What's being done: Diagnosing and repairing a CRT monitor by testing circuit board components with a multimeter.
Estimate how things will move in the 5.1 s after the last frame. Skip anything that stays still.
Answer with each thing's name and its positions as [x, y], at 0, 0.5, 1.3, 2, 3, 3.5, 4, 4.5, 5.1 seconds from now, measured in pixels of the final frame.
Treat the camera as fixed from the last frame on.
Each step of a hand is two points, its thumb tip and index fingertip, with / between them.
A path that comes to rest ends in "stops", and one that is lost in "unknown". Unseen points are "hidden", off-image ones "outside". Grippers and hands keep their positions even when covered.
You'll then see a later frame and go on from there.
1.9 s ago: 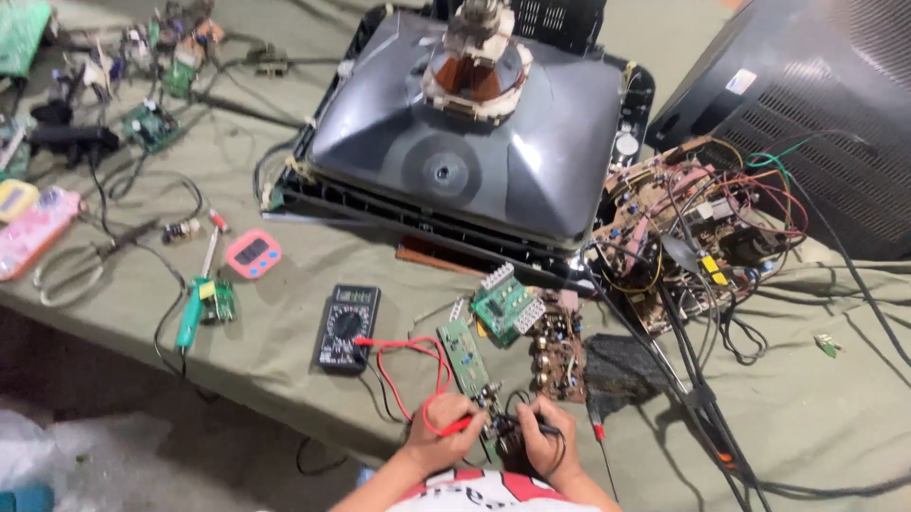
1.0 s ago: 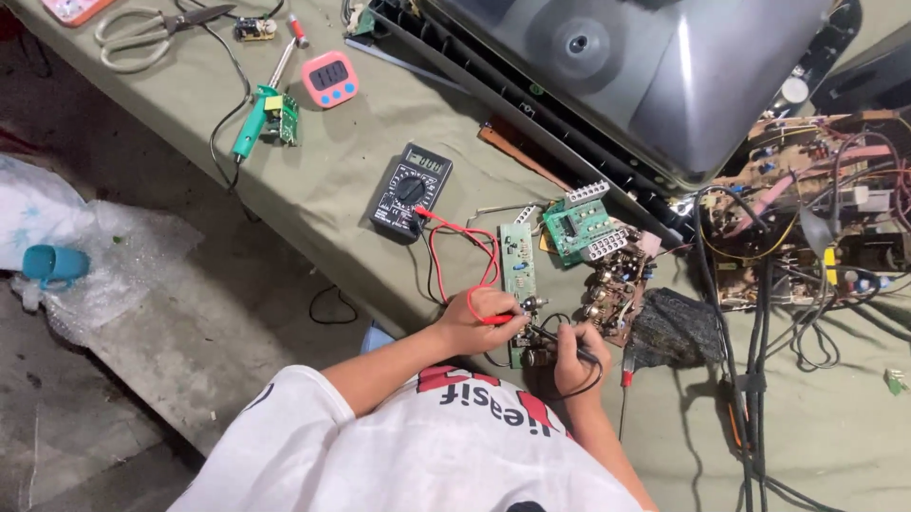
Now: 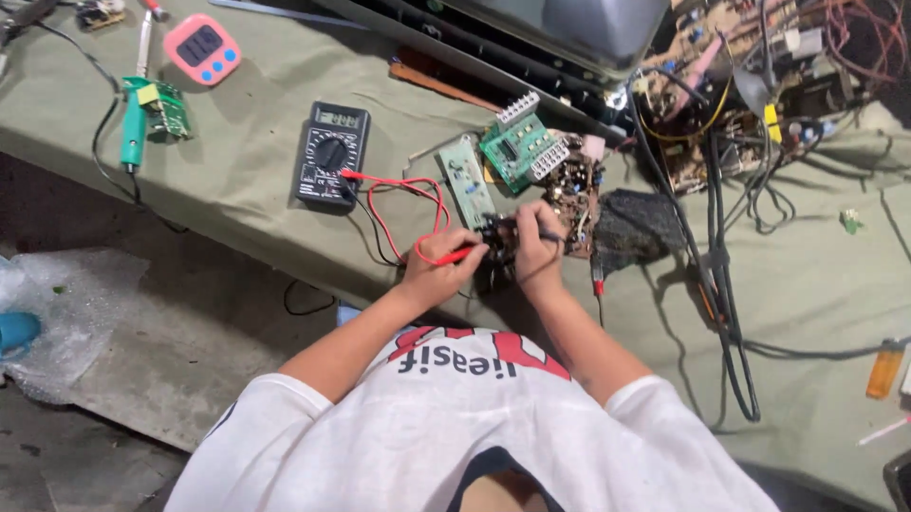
red multimeter probe: [455, 256] [447, 239] [446, 242] [468, 251] stops
black multimeter probe: [541, 233] [541, 234] [556, 241] [553, 261] stops
left hand: [482, 245]/[479, 244] [476, 227]/[472, 227] [477, 230]/[471, 234] [496, 245]/[489, 249] stops
right hand: [522, 206]/[517, 224] [518, 209]/[519, 219] [553, 224]/[548, 230] [543, 240]/[547, 256] [539, 235]/[545, 252] [541, 236]/[544, 254] [540, 236]/[543, 254] [542, 230]/[540, 245] [540, 232]/[538, 245]

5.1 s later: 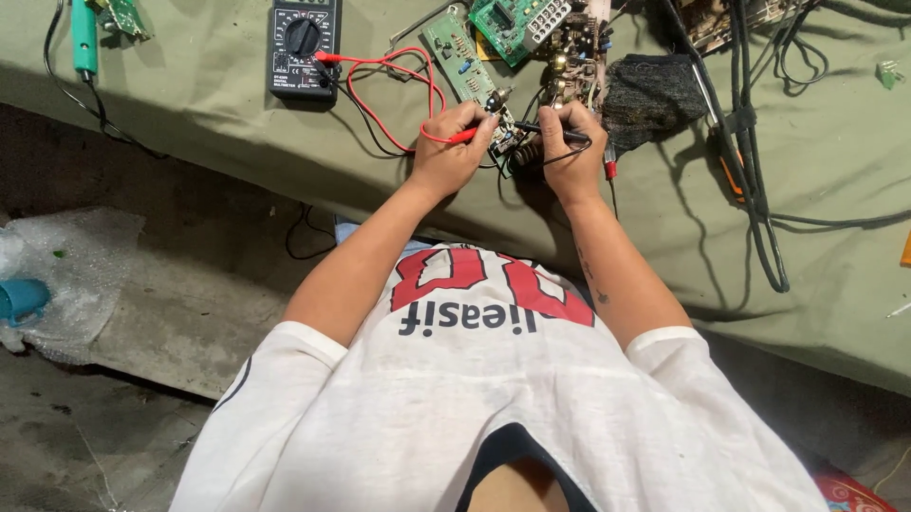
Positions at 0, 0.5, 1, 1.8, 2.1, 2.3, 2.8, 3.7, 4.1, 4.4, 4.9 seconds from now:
red multimeter probe: [464, 135] [465, 137] [466, 135] [465, 137] [465, 137] [463, 137] [465, 140] [481, 147] [473, 138] [471, 136] [456, 144]
left hand: [492, 116]/[489, 126] [494, 120]/[490, 130] [494, 119]/[490, 132] [490, 122]/[489, 128] [492, 123]/[490, 130] [489, 122]/[488, 129] [492, 122]/[487, 129] [507, 136]/[503, 130] [503, 130]/[504, 126] [500, 128]/[502, 129] [483, 122]/[481, 124]
right hand: [545, 105]/[544, 125] [545, 105]/[545, 126] [547, 105]/[547, 126] [546, 109]/[547, 127] [547, 108]/[550, 127] [546, 109]/[549, 128] [550, 111]/[552, 130] [553, 123]/[545, 134] [575, 116]/[559, 117] [573, 116]/[559, 116] [575, 127]/[566, 129]

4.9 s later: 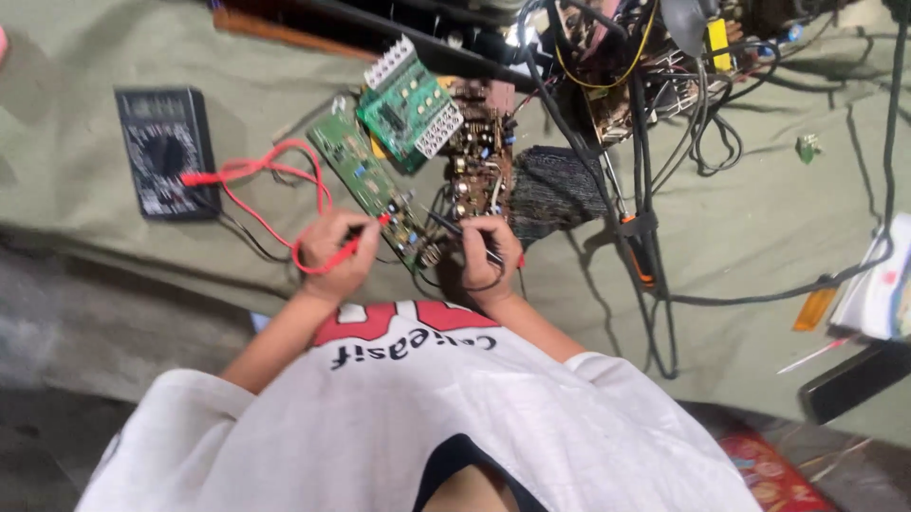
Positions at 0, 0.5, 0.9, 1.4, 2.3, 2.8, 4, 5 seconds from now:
red multimeter probe: [346, 252] [349, 246] [314, 237] [320, 221] stops
black multimeter probe: [467, 239] [457, 228] [445, 229] [415, 218] [407, 207] stops
left hand: [375, 224]/[373, 226] [373, 219]/[371, 224] [343, 213]/[346, 220] [341, 197]/[340, 205] [339, 199]/[335, 207] [333, 201]/[332, 209] [341, 202]/[338, 210] [347, 202]/[343, 210]
right hand: [471, 226]/[464, 225] [460, 224]/[457, 217] [432, 216]/[433, 217] [387, 205]/[397, 203] stops

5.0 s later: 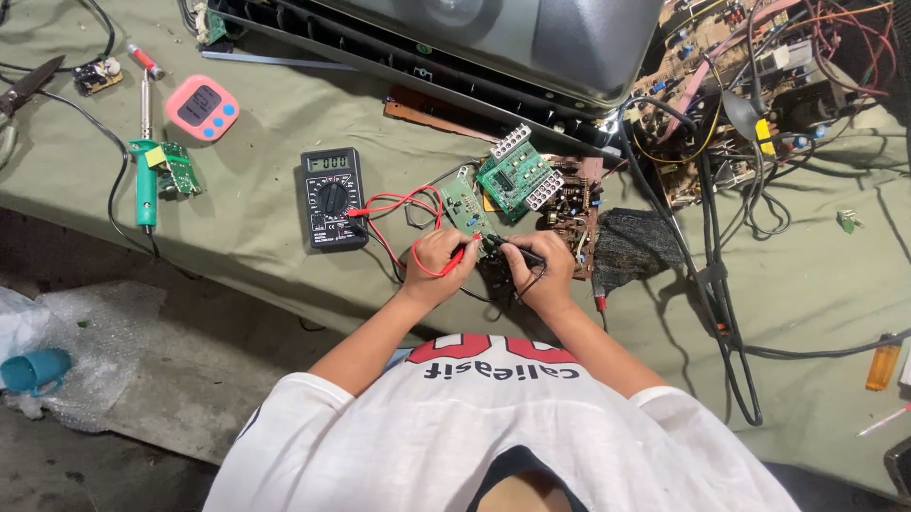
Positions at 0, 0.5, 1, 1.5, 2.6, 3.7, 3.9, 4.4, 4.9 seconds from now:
red multimeter probe: [455, 259] [455, 260] [456, 260] [454, 259] [453, 261] [451, 262] [451, 264] [463, 283] [465, 284]
black multimeter probe: [521, 252] [521, 252] [522, 251] [519, 252] [544, 264] stops
dark grey cloth: [639, 246] [639, 246] [639, 246] [639, 246] [643, 238] [612, 255] [615, 247] [617, 179] [613, 31]
left hand: [475, 242]/[471, 248] [475, 242]/[469, 249] [472, 242]/[468, 250] [471, 241]/[466, 247] [471, 245]/[469, 251] [474, 245]/[470, 251] [474, 248]/[470, 253] [483, 275]/[481, 269] [486, 274]/[479, 275]
right hand: [504, 245]/[510, 244] [505, 245]/[510, 243] [504, 245]/[510, 244] [504, 242]/[511, 242] [565, 278]/[587, 241] [623, 250]/[617, 236] [631, 242]/[624, 232] [624, 172]/[617, 150] outside

